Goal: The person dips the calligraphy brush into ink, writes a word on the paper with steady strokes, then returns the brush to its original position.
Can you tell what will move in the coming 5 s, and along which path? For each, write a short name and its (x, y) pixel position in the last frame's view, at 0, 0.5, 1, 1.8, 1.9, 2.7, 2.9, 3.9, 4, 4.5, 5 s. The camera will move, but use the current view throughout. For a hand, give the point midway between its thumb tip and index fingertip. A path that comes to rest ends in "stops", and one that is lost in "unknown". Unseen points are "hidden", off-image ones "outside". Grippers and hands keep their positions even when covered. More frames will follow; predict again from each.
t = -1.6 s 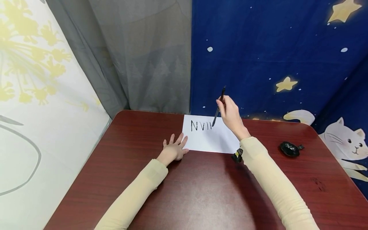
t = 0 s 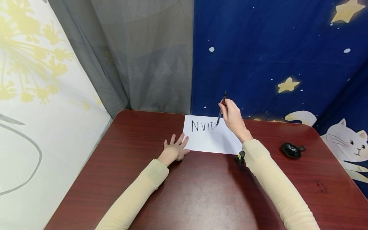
black calligraphy brush: (221, 109) (221, 109) (219, 110) (221, 108) (222, 108) (227, 108) (227, 108) (227, 110) (227, 110) (228, 110) (235, 107)
right hand: (217, 105) (216, 105) (214, 105) (217, 104) (219, 104) (223, 105) (223, 105) (223, 106) (223, 106) (224, 105) (231, 102)

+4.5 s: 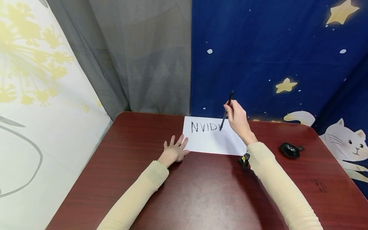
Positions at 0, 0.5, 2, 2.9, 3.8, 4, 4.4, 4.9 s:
black calligraphy brush: (227, 111) (233, 107) (232, 110) (233, 109) (233, 109) (234, 110) (234, 110) (236, 111)
right hand: (223, 105) (230, 103) (228, 106) (230, 103) (231, 106) stops

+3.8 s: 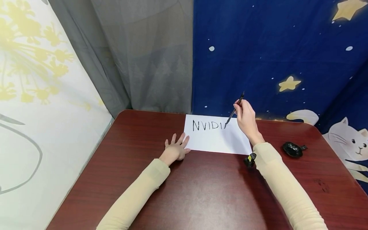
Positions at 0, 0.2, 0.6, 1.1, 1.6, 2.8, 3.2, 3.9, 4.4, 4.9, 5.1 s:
black calligraphy brush: (235, 108) (236, 108) (236, 109) (238, 110) (239, 108) (239, 109) (240, 108) (243, 104) (249, 98) (259, 94) (263, 94)
right hand: (232, 104) (233, 104) (233, 105) (235, 104) (236, 103) (235, 105) (237, 103) (240, 99) (246, 93) (255, 87) (258, 86)

